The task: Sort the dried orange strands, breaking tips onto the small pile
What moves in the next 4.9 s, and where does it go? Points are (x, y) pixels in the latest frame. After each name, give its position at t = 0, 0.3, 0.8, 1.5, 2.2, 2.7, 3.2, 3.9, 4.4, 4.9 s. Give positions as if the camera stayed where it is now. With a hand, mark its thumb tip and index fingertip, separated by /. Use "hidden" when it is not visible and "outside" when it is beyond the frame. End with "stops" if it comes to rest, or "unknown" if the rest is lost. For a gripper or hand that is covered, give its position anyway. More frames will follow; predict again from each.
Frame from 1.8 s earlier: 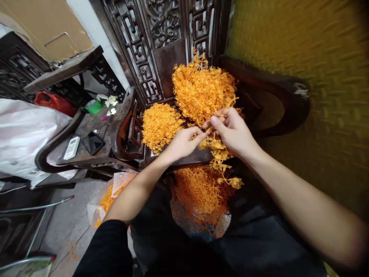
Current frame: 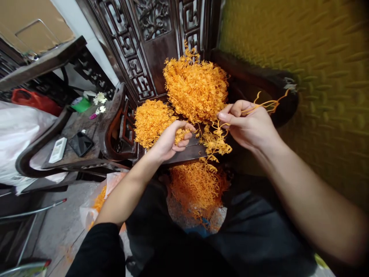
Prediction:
branching dried orange strand: (226, 123) (215, 125) (236, 120) (232, 123) (242, 114) (220, 128) (234, 117) (235, 123) (238, 131) (215, 153)
left hand: (190, 122)/(195, 132) (215, 134)/(207, 139) (178, 124)/(182, 125) (200, 131)/(200, 126) (210, 150)/(207, 155) (210, 127)/(208, 133) (146, 115)/(144, 111) (150, 125)/(144, 111) (209, 148)/(210, 143) (196, 141)/(194, 140)
right hand: (216, 116)/(238, 119) (203, 122)/(210, 120) (231, 114)/(237, 110) (233, 111)/(239, 109) (246, 96)/(255, 98) (215, 107)/(214, 110) (233, 104)/(235, 102) (226, 110)/(229, 109) (244, 92)/(230, 104) (196, 146)/(200, 151)

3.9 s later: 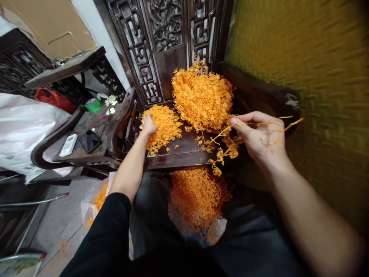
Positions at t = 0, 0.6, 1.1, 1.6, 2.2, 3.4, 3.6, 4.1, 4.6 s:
branching dried orange strand: (236, 132) (238, 140) (215, 160) (221, 157) (236, 153) (228, 153) (233, 155) (259, 143) (252, 145)
left hand: (155, 128)/(151, 115) (210, 155)/(211, 150) (197, 146)/(196, 145) (190, 128)/(187, 135) (189, 131)/(190, 127) (208, 125)/(208, 145) (215, 125)/(210, 143) (209, 150)/(200, 157) (209, 173)/(210, 175)
right hand: (228, 120)/(231, 120) (243, 106)/(231, 114) (197, 152)/(201, 156) unknown

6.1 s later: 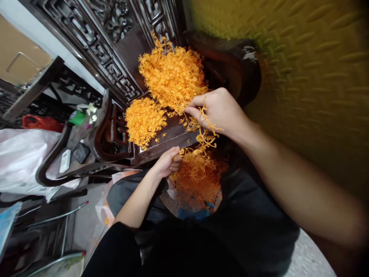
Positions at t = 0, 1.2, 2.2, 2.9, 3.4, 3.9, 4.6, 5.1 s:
branching dried orange strand: (203, 127) (184, 133) (186, 125) (185, 125) (187, 124) (195, 118) (189, 126) (176, 140)
left hand: (184, 146)/(177, 154) (150, 129)/(146, 127) (139, 126)/(140, 124) (156, 124)/(151, 126) (151, 115)/(150, 123) (130, 112)/(130, 118) (150, 111)/(157, 116) (161, 123)/(159, 116)
right hand: (187, 109)/(187, 113) (167, 134)/(172, 134) (169, 119)/(179, 117) (168, 113)/(179, 114) (165, 117)/(177, 121) (180, 98)/(189, 98) (168, 104)/(180, 105) (155, 137)/(169, 142)

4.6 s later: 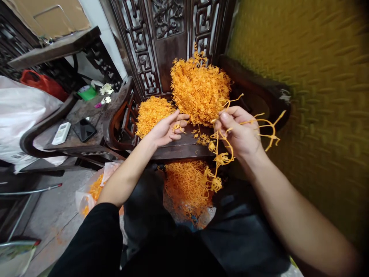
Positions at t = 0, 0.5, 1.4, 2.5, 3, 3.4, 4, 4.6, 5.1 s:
branching dried orange strand: (229, 138) (206, 148) (225, 147) (210, 140) (207, 137) (216, 136) (213, 138) (215, 131) (252, 106)
left hand: (186, 112)/(189, 118) (193, 127)/(193, 119) (192, 128)/(196, 137) (199, 138)/(194, 140) (187, 114)/(186, 122) (171, 122)/(175, 115) (174, 109)/(170, 122) (193, 124)/(192, 129) (182, 135)/(179, 140)
right hand: (220, 112)/(222, 117) (188, 138)/(197, 147) (211, 122)/(204, 120) (194, 137)/(203, 144) (183, 145)/(190, 153) (194, 132)/(201, 141) (195, 137)/(200, 143) (198, 123)/(203, 131) (241, 93)/(240, 105)

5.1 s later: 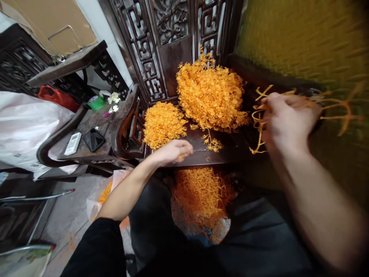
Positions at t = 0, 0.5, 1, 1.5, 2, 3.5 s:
branching dried orange strand: (277, 112) (232, 136) (226, 139) (240, 128) (227, 134) (214, 182)
left hand: (193, 144)/(190, 149) (186, 124)/(186, 122) (206, 130)/(200, 139) (195, 136)/(197, 139) (209, 137)/(204, 126) (164, 133)/(164, 127)
right hand: (262, 96)/(261, 110) (214, 116)/(211, 125) (203, 121)/(208, 130) (233, 97)/(237, 107) (214, 106)/(217, 115) (214, 175)/(205, 169)

